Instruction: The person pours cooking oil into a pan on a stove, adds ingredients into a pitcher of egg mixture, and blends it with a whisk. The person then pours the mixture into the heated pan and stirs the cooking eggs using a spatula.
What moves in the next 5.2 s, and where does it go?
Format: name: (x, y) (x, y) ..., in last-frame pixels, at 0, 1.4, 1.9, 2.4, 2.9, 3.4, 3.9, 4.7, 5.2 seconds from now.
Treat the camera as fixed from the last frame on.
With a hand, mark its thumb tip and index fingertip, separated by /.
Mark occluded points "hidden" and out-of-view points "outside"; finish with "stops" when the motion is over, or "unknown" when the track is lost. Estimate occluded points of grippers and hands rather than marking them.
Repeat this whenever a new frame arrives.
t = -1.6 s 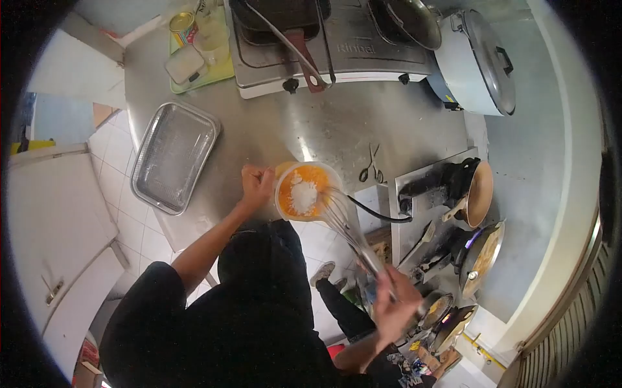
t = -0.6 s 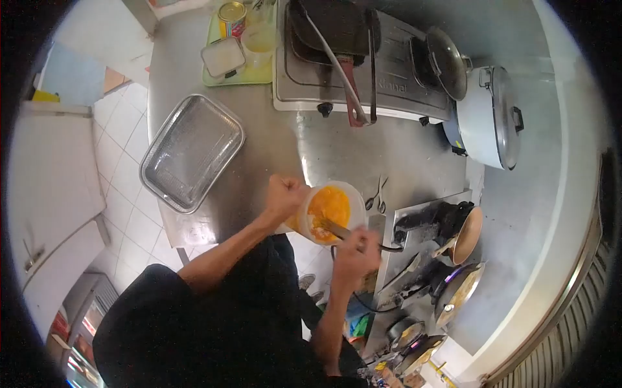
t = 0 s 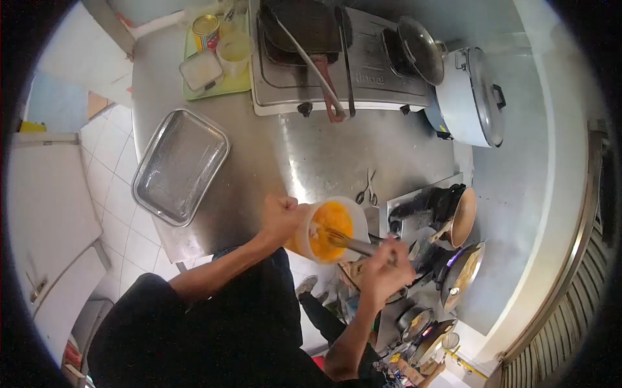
translucent plastic pitcher: (326, 230) (338, 242) (339, 244) (341, 253) (354, 249) (366, 256) (366, 263) (366, 261) (379, 266)
metal whisk: (354, 244) (345, 251) (363, 260) (369, 263) (362, 258) (392, 275) (371, 275) (375, 276) (402, 287)
left hand: (310, 204)/(288, 218) (324, 222)/(303, 232) (328, 227)/(310, 239) (334, 232)/(316, 242) (342, 230)/(325, 242) (356, 235)/(339, 248) (359, 238)/(346, 246) (364, 246)/(346, 255) (371, 248)/(353, 257)
right hand: (376, 236)/(372, 241) (386, 250)/(381, 258) (395, 255)/(392, 254) (389, 256)/(384, 264) (403, 260)/(399, 261) (427, 274)/(423, 273) (408, 277)/(403, 285) (408, 286)/(402, 300) (429, 276)/(422, 282)

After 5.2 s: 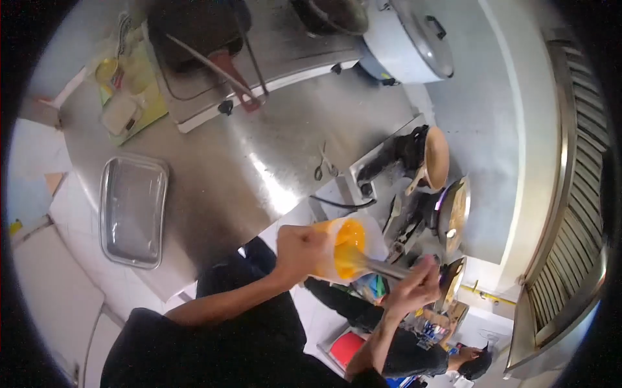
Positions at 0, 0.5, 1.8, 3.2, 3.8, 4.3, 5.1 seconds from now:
translucent plastic pitcher: (342, 248) (343, 246) (359, 252) (435, 177) (456, 162) (444, 147) (453, 139)
metal whisk: (374, 265) (359, 256) (376, 263) (519, 200) (486, 167) (486, 170) (474, 175)
left hand: (327, 232)/(312, 247) (331, 237)/(326, 241) (342, 230)/(334, 249) (436, 149)/(435, 153) (473, 143)/(467, 144) (468, 139)/(459, 135) (476, 144)/(472, 136)
right hand: (401, 246)/(396, 252) (386, 254)/(381, 261) (403, 250)/(398, 260) (545, 197)/(537, 201) (502, 157)/(499, 162) (500, 162)/(497, 168) (480, 182)/(474, 183)

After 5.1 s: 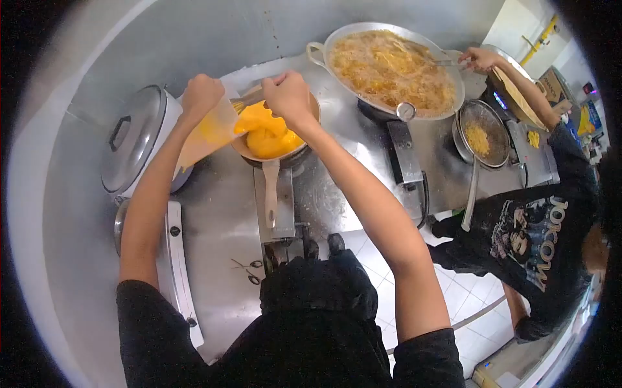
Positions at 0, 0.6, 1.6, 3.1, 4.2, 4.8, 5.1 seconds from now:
translucent plastic pitcher: (207, 131) (203, 113) (222, 63) (241, 73) (216, 75) (202, 54) (209, 39)
metal whisk: (250, 98) (276, 121) (247, 122) (252, 135) (256, 128) (271, 135) (274, 140)
left hand: (214, 79)/(208, 83) (240, 74)/(232, 80) (253, 106)/(246, 104) (270, 108)/(274, 102) (247, 81)/(233, 93) (208, 39)/(196, 58) (187, 5)/(172, 27)
right hand: (265, 79)/(274, 85) (303, 127)/(308, 138) (253, 120)/(255, 108) (283, 146)/(286, 146) (268, 134)/(273, 138) (298, 147)/(301, 149) (315, 154)/(314, 155)

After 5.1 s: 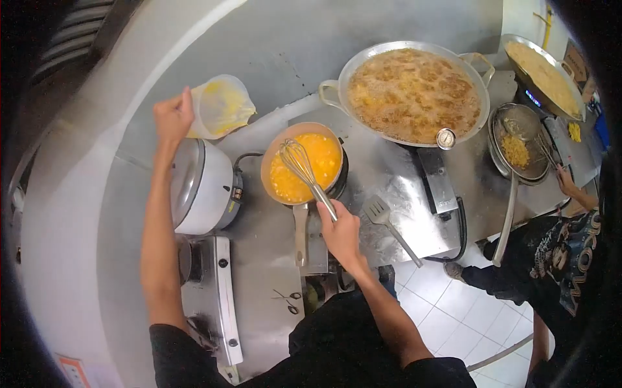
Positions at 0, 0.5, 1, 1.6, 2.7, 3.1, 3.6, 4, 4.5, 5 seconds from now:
translucent plastic pitcher: (220, 108) (226, 133) (241, 156) (238, 240) (230, 260) stops
metal whisk: (311, 181) (327, 188) (244, 147) (227, 255) stops
gray slotted spatula: (392, 228) (392, 228) (392, 228) (390, 225) (368, 237) (397, 283) (400, 339) (404, 316) (400, 323) (406, 323)
left hand: (188, 87)/(183, 106) (191, 111)/(191, 132) (203, 147)/(213, 160) (214, 261)/(216, 256) (315, 276)/(322, 281) (325, 275)/(334, 279) (320, 276)/(333, 280) (325, 275)/(331, 280) stops
right hand: (323, 202)/(326, 201) (343, 209)/(344, 210) (254, 166)/(264, 164) (405, 253)/(411, 240) (354, 260)/(355, 256) (380, 310)/(386, 312) (386, 350)/(389, 353) (391, 333)/(396, 336) (393, 342)/(396, 342) (401, 340)/(402, 342)

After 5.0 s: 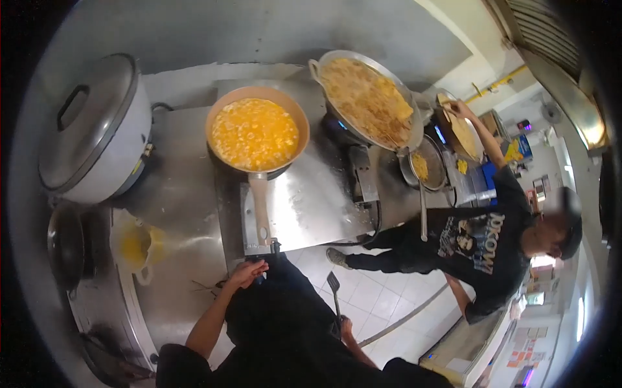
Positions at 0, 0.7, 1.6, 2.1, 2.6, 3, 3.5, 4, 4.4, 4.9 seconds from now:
gray slotted spatula: (336, 297) (325, 283) (353, 288) (292, 167) (258, 143) (246, 116) (277, 164) (244, 123) (274, 144) (274, 141)
left hand: (260, 258)/(265, 263) (263, 261)/(265, 261) (263, 258)/(272, 259) (248, 287)/(244, 280) (249, 338)/(252, 329) (251, 337)/(249, 328) (253, 336)/(252, 328) (250, 334)/(250, 325) (240, 326)/(235, 315) (247, 317)/(239, 305)
right hand: (336, 313)/(335, 314) (327, 298)/(332, 300) (351, 306)/(351, 305) (329, 184)/(320, 170) (278, 145)/(275, 144) (266, 115)/(269, 114) (305, 160)/(307, 156) (262, 129)/(263, 127) (303, 151)/(307, 150) (279, 155)/(277, 151)

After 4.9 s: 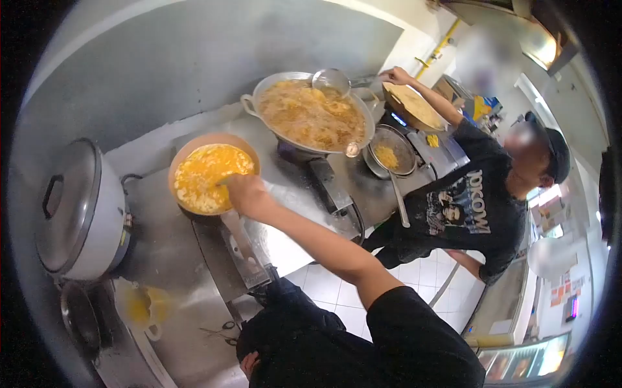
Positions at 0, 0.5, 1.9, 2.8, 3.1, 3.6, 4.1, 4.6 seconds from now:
gray slotted spatula: (224, 181) (206, 162) (232, 192) (208, 159) (211, 165) (216, 174) (226, 157) (230, 176)
left hand: (257, 348)/(247, 338) (258, 335)/(249, 324) (259, 334)/(254, 324) (237, 339)/(228, 329) (119, 303)/(94, 267) (266, 363)/(256, 347) outside/(272, 365) outside/(271, 365)
right hand: (235, 192)/(234, 189) (225, 167)/(227, 165) (247, 178)/(250, 175) (223, 160)/(224, 159) (245, 194)/(247, 187) (217, 186)/(217, 183) (247, 145)/(251, 140) (247, 173)/(251, 171)

